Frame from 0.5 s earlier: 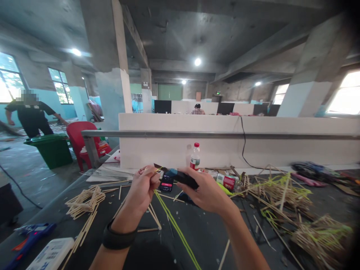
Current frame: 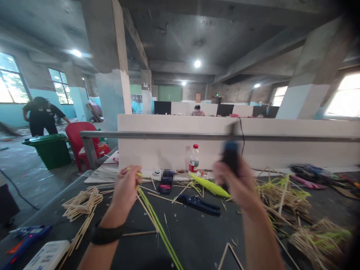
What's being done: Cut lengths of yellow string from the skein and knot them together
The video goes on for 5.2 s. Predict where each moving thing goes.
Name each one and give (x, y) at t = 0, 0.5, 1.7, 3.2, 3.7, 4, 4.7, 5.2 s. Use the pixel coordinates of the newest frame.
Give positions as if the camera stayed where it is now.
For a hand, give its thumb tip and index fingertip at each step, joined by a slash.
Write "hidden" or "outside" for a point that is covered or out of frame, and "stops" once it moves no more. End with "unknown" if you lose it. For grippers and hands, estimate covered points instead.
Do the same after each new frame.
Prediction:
black and blue utility knife: (231, 154) (198, 208) (191, 218) stops
length of yellow string: (156, 220) (158, 211) (154, 220) (159, 219) (138, 195) (136, 199) (135, 191) (136, 194)
left hand: (146, 165)/(130, 175) (139, 163)/(134, 173) (161, 175)/(155, 188) (143, 164)/(142, 173) (124, 156)/(122, 160) (124, 156)/(121, 162) (129, 155)/(126, 166) (126, 151)/(124, 171)
right hand: (219, 170)/(215, 160) (191, 211)/(197, 210) (169, 180)/(169, 202) (159, 206)/(159, 221) (153, 210)/(157, 228) (146, 224)/(149, 237) (144, 232)/(147, 244) (148, 232)/(148, 242)

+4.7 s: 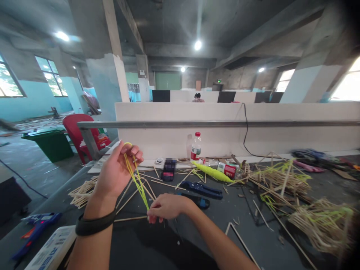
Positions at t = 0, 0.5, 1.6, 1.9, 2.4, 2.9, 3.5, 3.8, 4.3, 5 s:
length of yellow string: (137, 178) (137, 181) (138, 182) (141, 181) (141, 182) (145, 187) (142, 183) (139, 180) (132, 185) (127, 193)
left hand: (127, 142)/(125, 153) (124, 138)/(123, 159) (128, 139)/(131, 154) (130, 141)/(133, 154) (132, 142)/(134, 158) (135, 143)/(137, 160) (134, 141)/(135, 159) (129, 140)/(129, 155) (119, 140)/(120, 151) (113, 138)/(115, 149)
right hand: (149, 215)/(153, 225) (152, 216)/(154, 224) (147, 203)/(144, 191) (142, 197)/(149, 208) (143, 196)/(142, 189) (144, 189)/(144, 193) (144, 195)/(144, 200) (140, 205)/(142, 210) (134, 216)/(135, 221) (127, 236)/(126, 238)

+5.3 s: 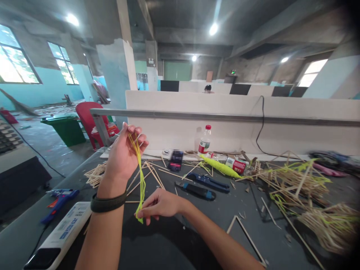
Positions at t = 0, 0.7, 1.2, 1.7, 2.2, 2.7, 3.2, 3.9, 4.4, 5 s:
length of yellow string: (141, 178) (136, 181) (138, 183) (137, 184) (139, 185) (160, 175) (184, 188) (170, 187) (165, 179) (157, 166)
left hand: (127, 123)/(131, 131) (119, 125)/(124, 132) (129, 126)/(133, 129) (128, 126)/(129, 130) (127, 125)/(128, 130) (134, 124)/(135, 130) (166, 133)/(169, 140) (153, 132)/(152, 135) (144, 131)/(142, 133) (139, 132)/(134, 136)
right hand: (138, 217)/(135, 219) (139, 226)/(139, 228) (141, 228)/(140, 233) (140, 227)/(137, 233) (141, 231)/(137, 237) (169, 219)/(147, 195) (169, 172)/(159, 191) (158, 173)/(149, 191) (160, 173)/(146, 181) (162, 169)/(151, 179)

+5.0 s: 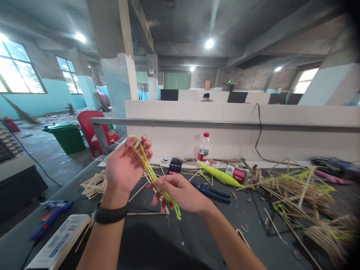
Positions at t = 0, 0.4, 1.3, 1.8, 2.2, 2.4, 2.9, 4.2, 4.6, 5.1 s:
length of yellow string: (152, 176) (151, 175) (138, 181) (132, 188) (130, 191) (130, 191) (129, 191) (143, 168) (172, 186) (149, 181)
left hand: (135, 142)/(130, 146) (129, 141)/(122, 145) (115, 142)/(106, 144) (105, 142)/(97, 145) (104, 141)/(95, 146) (104, 142)/(96, 146) (103, 143)/(96, 145) (138, 143)/(133, 145) (164, 147)/(164, 156) (131, 142)/(124, 143)
right hand: (157, 179)/(147, 190) (157, 178)/(152, 190) (149, 200)/(145, 214) (148, 218)/(145, 230) (150, 228)/(145, 240) (151, 234)/(148, 243) (152, 238)/(149, 248) (152, 190)/(149, 178) (160, 182)/(165, 193) (151, 192)/(160, 209)

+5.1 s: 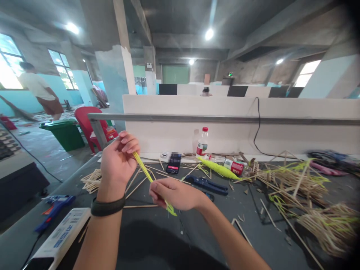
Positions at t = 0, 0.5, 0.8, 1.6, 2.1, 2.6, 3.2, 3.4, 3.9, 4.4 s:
length of yellow string: (147, 175) (135, 180) (135, 182) (150, 185) (204, 207) (196, 211) (191, 208) (184, 202) (181, 208) (179, 203)
left hand: (128, 137)/(120, 137) (108, 136)/(99, 136) (105, 136)/(98, 136) (120, 136)/(122, 138) (185, 158)/(184, 173) (189, 167)/(183, 180) (193, 166)/(185, 179) (192, 165)/(184, 176) (185, 164)/(177, 173) (188, 162)/(180, 172)
right hand: (149, 185)/(159, 202) (151, 209)/(150, 230) (152, 217)/(155, 233) (172, 215)/(170, 215) (196, 169)/(186, 163) (196, 172)/(188, 170) (195, 174)/(194, 180) (191, 170)/(195, 174) (190, 168)/(183, 171) (188, 165)/(186, 169)

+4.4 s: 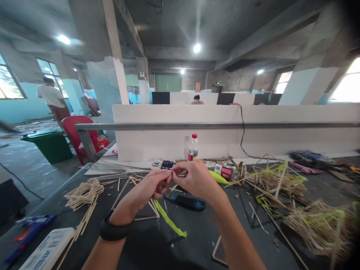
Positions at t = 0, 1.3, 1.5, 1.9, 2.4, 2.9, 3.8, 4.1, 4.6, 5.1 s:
black and blue utility knife: (186, 202) (186, 202) (183, 202) (185, 187) (160, 162) (168, 167) (178, 159) (176, 157) (167, 157) (161, 158)
length of yellow string: (164, 214) (151, 197) (146, 193) (140, 190) (130, 184) (134, 189) (149, 194) (152, 190) (151, 188) hidden
left hand: (173, 172)/(166, 182) (159, 163)/(151, 175) (152, 158)/(146, 169) (139, 152)/(134, 162) (138, 153)/(134, 164) (145, 157)/(140, 168) (159, 163)/(151, 173) (156, 156)/(148, 170) (151, 158)/(145, 171) unknown
right hand: (174, 174)/(172, 178) (182, 195)/(181, 187) (183, 211)/(183, 200) (181, 180)/(183, 182) (173, 171)/(172, 162) (181, 171)/(175, 160) (177, 166)/(177, 158) (177, 164)/(176, 156) (172, 164)/(172, 153) (170, 165)/(169, 153)

